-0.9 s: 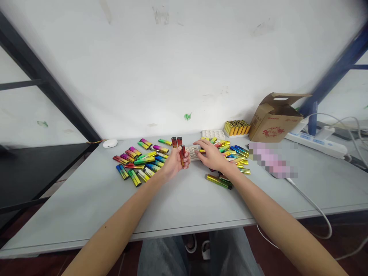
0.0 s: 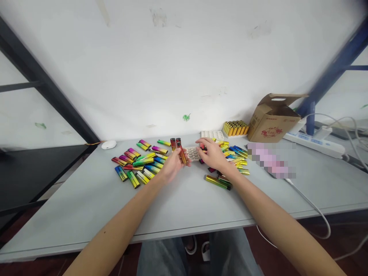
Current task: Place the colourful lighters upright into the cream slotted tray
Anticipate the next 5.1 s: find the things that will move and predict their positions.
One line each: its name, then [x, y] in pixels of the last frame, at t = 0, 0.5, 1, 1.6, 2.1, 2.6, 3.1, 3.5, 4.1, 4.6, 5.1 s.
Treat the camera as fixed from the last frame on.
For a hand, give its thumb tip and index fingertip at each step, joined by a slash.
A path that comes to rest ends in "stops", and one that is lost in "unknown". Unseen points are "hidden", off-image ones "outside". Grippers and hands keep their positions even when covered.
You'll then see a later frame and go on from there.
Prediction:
red and gold lighter: [183, 156] [188, 156] [189, 151] [189, 142] [183, 144] stops
red and gold lighter: hidden hidden hidden hidden hidden hidden hidden hidden [174, 145] [192, 147] [207, 141]
left hand: [181, 147]/[186, 151] [196, 157]/[198, 158] [194, 157]/[195, 155] [194, 170]/[196, 168] [191, 169]/[197, 168] [179, 155]/[182, 157] [140, 152]/[130, 151] [138, 155]/[130, 148] [179, 156]/[168, 130] [189, 165]/[181, 138] [185, 160]/[186, 151]
right hand: [198, 148]/[195, 143] [193, 147]/[188, 145] [193, 147]/[193, 142] [192, 140]/[194, 137] [189, 145]/[183, 137] [194, 151]/[191, 140] [196, 151]/[191, 141] [197, 150]/[191, 143] [191, 145]/[187, 142] [188, 148]/[187, 151] [211, 128]/[206, 140]

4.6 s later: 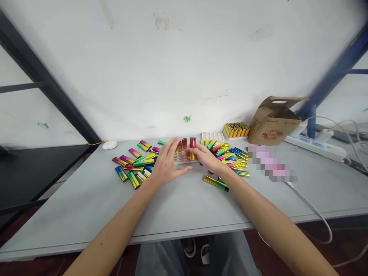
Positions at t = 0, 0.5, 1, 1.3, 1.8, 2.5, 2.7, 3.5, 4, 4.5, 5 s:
red and gold lighter: [193, 148] [207, 143] [207, 145] [206, 144] [206, 144] [202, 147] [202, 147] [200, 144] [194, 144] [192, 148] [190, 147]
left hand: [189, 166]/[181, 139] [185, 161]/[187, 152] [184, 160]/[187, 151] [184, 161]/[188, 153] [186, 162]/[188, 160] [187, 164]/[189, 164] [187, 164]/[189, 164] [186, 163]/[188, 163] [191, 173]/[193, 162] [189, 170]/[193, 166] [191, 173]/[196, 168]
right hand: [188, 150]/[187, 152] [211, 130]/[206, 142] [207, 135]/[209, 144] [204, 137]/[205, 144] [207, 132]/[206, 146] [200, 137]/[203, 148] [199, 138]/[201, 148] [200, 136]/[196, 139] [196, 143]/[192, 141] [193, 147]/[190, 145] [193, 151]/[189, 149]

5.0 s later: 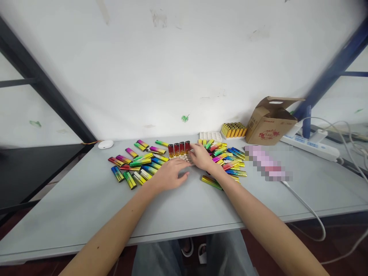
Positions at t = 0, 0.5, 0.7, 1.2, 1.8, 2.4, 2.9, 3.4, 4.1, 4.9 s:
red and gold lighter: hidden hidden hidden [212, 147] [213, 146] [181, 156] [172, 155] stops
left hand: [188, 173]/[194, 168] [187, 171]/[192, 169] [187, 171]/[191, 169] [188, 171]/[191, 169] [188, 171]/[191, 170] [188, 163]/[186, 159] [171, 148]/[176, 160] [171, 147]/[173, 161] [172, 148]/[175, 159] [172, 151]/[173, 158]
right hand: [190, 151]/[187, 149] [217, 146]/[210, 143] [217, 150]/[211, 146] [215, 150]/[210, 146] [210, 148]/[208, 147] [182, 159]/[184, 152] [189, 162]/[192, 146] [188, 164]/[191, 151] stops

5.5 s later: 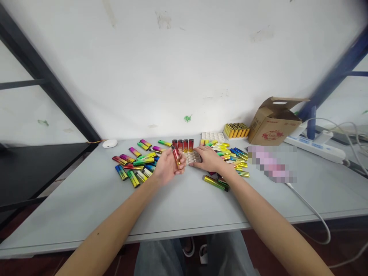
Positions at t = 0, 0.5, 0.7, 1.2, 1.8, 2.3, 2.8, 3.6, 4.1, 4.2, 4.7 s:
red and gold lighter: [177, 158] [182, 158] [183, 160] [200, 139] [199, 144] stops
left hand: [176, 148]/[180, 155] [190, 156]/[190, 155] [193, 160]/[192, 161] [186, 153]/[186, 153] [188, 163]/[191, 162] [192, 172]/[193, 162] stops
right hand: [191, 164]/[193, 152] [190, 151]/[186, 151] [187, 156]/[186, 155] [204, 136]/[205, 136] [201, 142]/[200, 141] [199, 142]/[198, 141] [201, 145]/[197, 142] [203, 151]/[198, 149] [202, 149]/[200, 148] [204, 149]/[200, 148] [204, 142]/[203, 138]

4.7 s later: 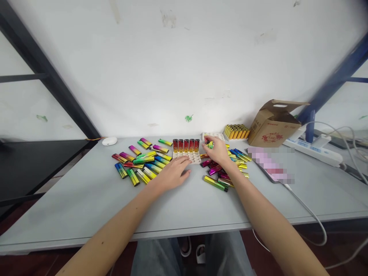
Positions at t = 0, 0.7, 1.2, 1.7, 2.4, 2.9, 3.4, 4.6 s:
red and gold lighter: [205, 143] [185, 154] [181, 156] [177, 155] [178, 158] [178, 159] [178, 159] [168, 143]
left hand: [190, 170]/[192, 163] [187, 160]/[188, 154] [183, 147]/[188, 154] [170, 141]/[177, 157] [176, 149]/[179, 158] [178, 152]/[180, 159] [176, 150]/[179, 158] [173, 143]/[171, 143]
right hand: [204, 142]/[203, 138] [183, 155]/[191, 160] [215, 128]/[197, 133] [222, 127]/[202, 135] [219, 128]/[200, 137] [219, 128]/[200, 136] [218, 129]/[200, 136] [212, 130]/[201, 137]

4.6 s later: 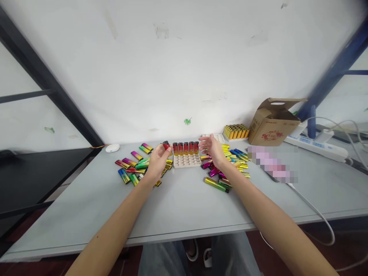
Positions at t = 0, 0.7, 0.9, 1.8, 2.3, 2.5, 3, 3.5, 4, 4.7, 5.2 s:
red and gold lighter: [167, 147] [170, 155] [170, 154] [171, 152] [176, 152] stops
left hand: [172, 147]/[171, 147] [177, 156]/[176, 153] [177, 155]/[174, 151] [176, 154]/[174, 154] [174, 156]/[174, 149] [173, 155]/[173, 148] [173, 155]/[173, 149] [156, 150]/[158, 149] [158, 153]/[160, 153] [138, 152]/[135, 148] [128, 161]/[121, 157]
right hand: [210, 132]/[200, 140] [203, 138]/[198, 142] [205, 136]/[201, 140] [204, 155]/[202, 153] [203, 153]/[202, 153] [205, 143]/[205, 143] [207, 137]/[207, 140] [203, 150]/[203, 148] [204, 156]/[201, 152] [201, 152]/[203, 153] [202, 151]/[203, 152]

